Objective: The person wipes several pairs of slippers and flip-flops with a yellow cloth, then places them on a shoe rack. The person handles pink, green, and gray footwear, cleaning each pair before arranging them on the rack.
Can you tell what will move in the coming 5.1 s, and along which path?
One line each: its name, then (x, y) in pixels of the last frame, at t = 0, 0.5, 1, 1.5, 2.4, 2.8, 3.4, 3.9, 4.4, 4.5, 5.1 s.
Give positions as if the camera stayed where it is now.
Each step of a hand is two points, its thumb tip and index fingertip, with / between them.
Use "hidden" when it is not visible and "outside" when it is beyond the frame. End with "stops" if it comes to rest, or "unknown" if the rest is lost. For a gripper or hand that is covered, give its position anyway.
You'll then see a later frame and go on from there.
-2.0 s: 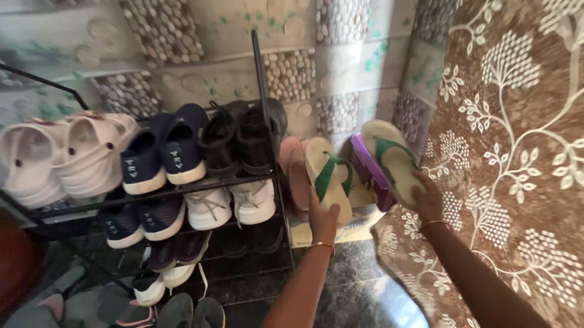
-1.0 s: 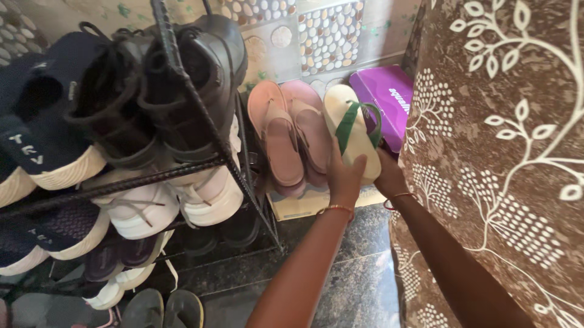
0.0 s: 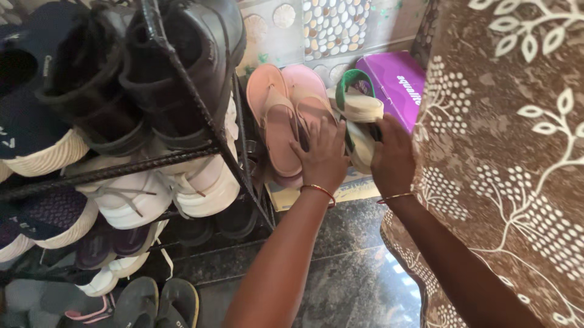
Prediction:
cream flip-flop with green strap: (360, 97) (328, 110) stops
dark gray flip-flop with white logo: (137, 304) (137, 304) (137, 304) (137, 304) outside outside outside outside outside outside outside
dark gray flip-flop: (178, 304) (178, 304) (178, 304) (178, 304) (182, 298) (177, 295) (106, 296) outside outside outside (135, 292)
left hand: (347, 153)/(343, 122) (328, 161)/(330, 124) (24, 287)/outside outside outside outside outside outside outside outside outside
right hand: (382, 144)/(381, 121) (353, 133)/(370, 96) (26, 192)/outside outside outside/(150, 300) (148, 317)/(156, 300) outside/(78, 319) outside outside outside outside/(140, 303)

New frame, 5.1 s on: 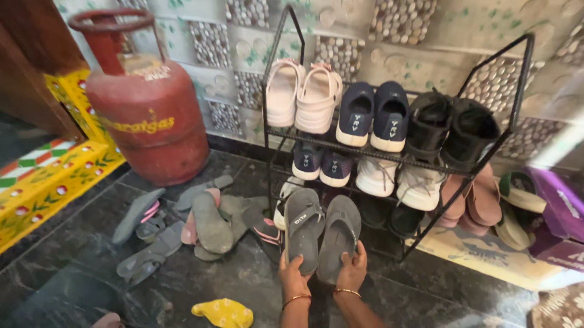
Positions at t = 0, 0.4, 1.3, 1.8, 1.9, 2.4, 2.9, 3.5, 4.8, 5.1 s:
dark gray flip-flop with white logo: (303, 231) (333, 233) (289, 198) (286, 198) (287, 194) (290, 205) stops
dark gray flip-flop: (339, 237) (370, 235) (319, 217) (317, 224) (315, 227) (304, 220) (292, 193) (297, 188) (290, 195) (290, 195)
left hand: (301, 257)/(291, 244) (321, 256)/(313, 250) (286, 206)/(273, 201) (275, 204)/(271, 203) (278, 198)/(274, 200) (285, 213)/(293, 218) (287, 199)/(281, 192) (293, 184)/(287, 182) (289, 224)/(285, 215) (279, 253)/(276, 244)
right hand: (345, 253)/(358, 241) (372, 249)/(387, 239) (326, 225)/(330, 212) (324, 239)/(332, 226) (321, 242)/(330, 229) (312, 234)/(320, 221) (308, 199)/(312, 186) (305, 200)/(312, 186) (302, 207)/(311, 186) (296, 227)/(298, 210)

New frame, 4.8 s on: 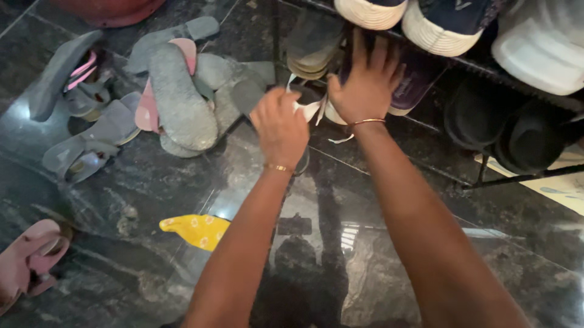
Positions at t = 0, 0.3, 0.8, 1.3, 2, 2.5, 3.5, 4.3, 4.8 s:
black flip-flop with pink strap: (251, 100) (251, 100) (252, 158) (214, 171) (225, 157) stops
black flip-flop with pink strap: (64, 74) (64, 74) (64, 74) (64, 74) (64, 74) (64, 74) outside (128, 96) (117, 100)
green flip-flop: (181, 96) (181, 96) (181, 96) (171, 109) (195, 119) (199, 103) stops
gray sandal: (88, 98) (88, 98) (88, 98) (88, 98) (88, 98) (88, 98) (88, 98) (88, 98) (60, 93)
left hand: (302, 112)/(294, 94) (279, 154)/(275, 139) (273, 149)/(272, 148) (189, 141)/(142, 140) (189, 153)/(184, 136) (103, 152)/(88, 139) (3, 100)/outside (80, 115)/(58, 103) (57, 110)/(46, 99)
right hand: (331, 79)/(361, 29) (316, 122)/(327, 89) (266, 186)/(269, 152) (210, 195)/(220, 156) (221, 196)/(227, 151) (164, 189)/(163, 150) (146, 178)/(144, 145) (158, 169)/(143, 143) (162, 162)/(163, 141)

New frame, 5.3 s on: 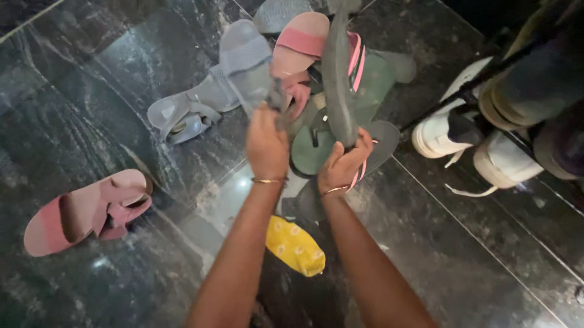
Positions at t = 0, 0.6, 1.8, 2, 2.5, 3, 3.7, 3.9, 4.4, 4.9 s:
black flip-flop with pink strap: (341, 77) (391, 129) (357, 141) (388, 222) stops
green flip-flop: (308, 114) (308, 114) (273, 35) (354, 103) (338, 156) (250, 159) (358, 129) (450, 130) outside outside
gray sandal: (253, 71) (304, 162) stops
yellow cloth: (295, 246) (295, 246) (295, 246) (295, 246) (295, 246) (300, 250) (369, 251) (407, 234) (445, 245) (451, 245)
left hand: (279, 130)/(270, 107) (285, 144)/(276, 134) (259, 101)/(272, 80) (282, 154)/(303, 145) (311, 220)/(229, 163) (234, 176)/(278, 157) (339, 181)/(404, 191) (399, 221)/(438, 216) outside outside
right hand: (339, 146)/(357, 134) (400, 182)/(410, 179) (349, 167)/(363, 150) (404, 157)/(389, 143) (407, 189)/(395, 187) (290, 259)/(290, 235) (404, 327)/(393, 289) (453, 307)/(461, 254) outside outside/(515, 316)

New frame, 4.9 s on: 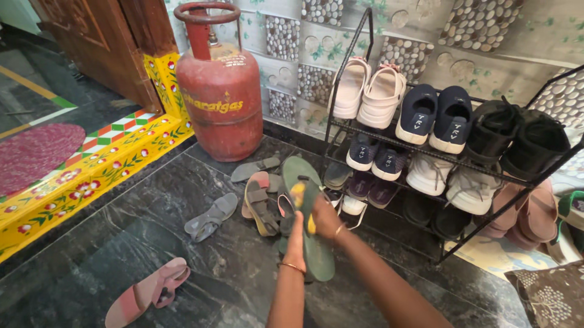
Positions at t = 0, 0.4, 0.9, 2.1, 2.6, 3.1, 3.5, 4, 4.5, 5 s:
green flip-flop: (291, 222) (291, 222) (291, 222) (291, 222) (291, 222) (291, 222) (291, 222) (303, 221) (319, 203) (299, 225)
green flip-flop: (308, 219) (274, 213) (325, 232) (303, 223) (272, 221) (257, 230) (264, 253) (265, 257) (252, 255) (252, 255)
yellow cloth: (302, 202) (322, 258) (311, 158) (348, 184) (319, 240) (281, 244) (324, 268) (319, 260) (336, 175) (334, 188)
left hand: (296, 214)/(317, 217) (254, 215)/(283, 205) (314, 219)/(337, 223) (289, 225)/(317, 228) (253, 223)/(281, 215) (247, 234)/(267, 225) (253, 249)/(268, 243) (270, 254)/(253, 248) (281, 212)/(271, 204) (280, 218)/(303, 214)
right hand: (308, 214)/(300, 196) (327, 256)/(311, 252) (308, 177)/(300, 165) (352, 166)/(347, 166) (314, 228)/(307, 215) (286, 271)/(280, 250) (321, 256)/(322, 257) (307, 239)/(314, 242) (344, 188)/(339, 179) (333, 191)/(325, 186)

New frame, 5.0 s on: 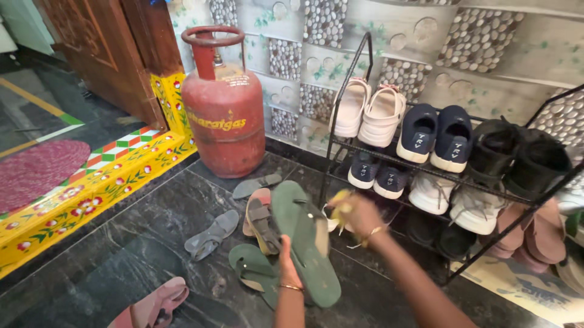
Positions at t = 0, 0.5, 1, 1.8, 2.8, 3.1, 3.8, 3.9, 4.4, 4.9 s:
green flip-flop: (306, 242) (320, 241) (328, 249) (309, 234) (251, 272) (246, 285) (273, 214) (295, 202) outside outside
green flip-flop: (255, 272) (255, 272) (255, 272) (255, 272) (255, 272) (264, 277) (302, 189) (325, 171) outside outside
yellow cloth: (339, 206) (329, 252) (307, 191) (350, 224) (323, 263) stops
left hand: (287, 235)/(308, 231) (294, 233)/(311, 222) (298, 233)/(315, 224) (280, 231)/(306, 222) (247, 288)/(248, 282) (241, 305)/(232, 302) (273, 229)/(247, 223) (293, 214)/(262, 203) (533, 201)/(451, 149) outside
right hand: (338, 209)/(331, 204) (323, 236)/(316, 220) (302, 219)/(299, 194) (359, 215)/(353, 211) (295, 302)/(298, 273) (286, 310)/(293, 279) (328, 221)/(332, 207) (356, 209)/(360, 195) outside outside

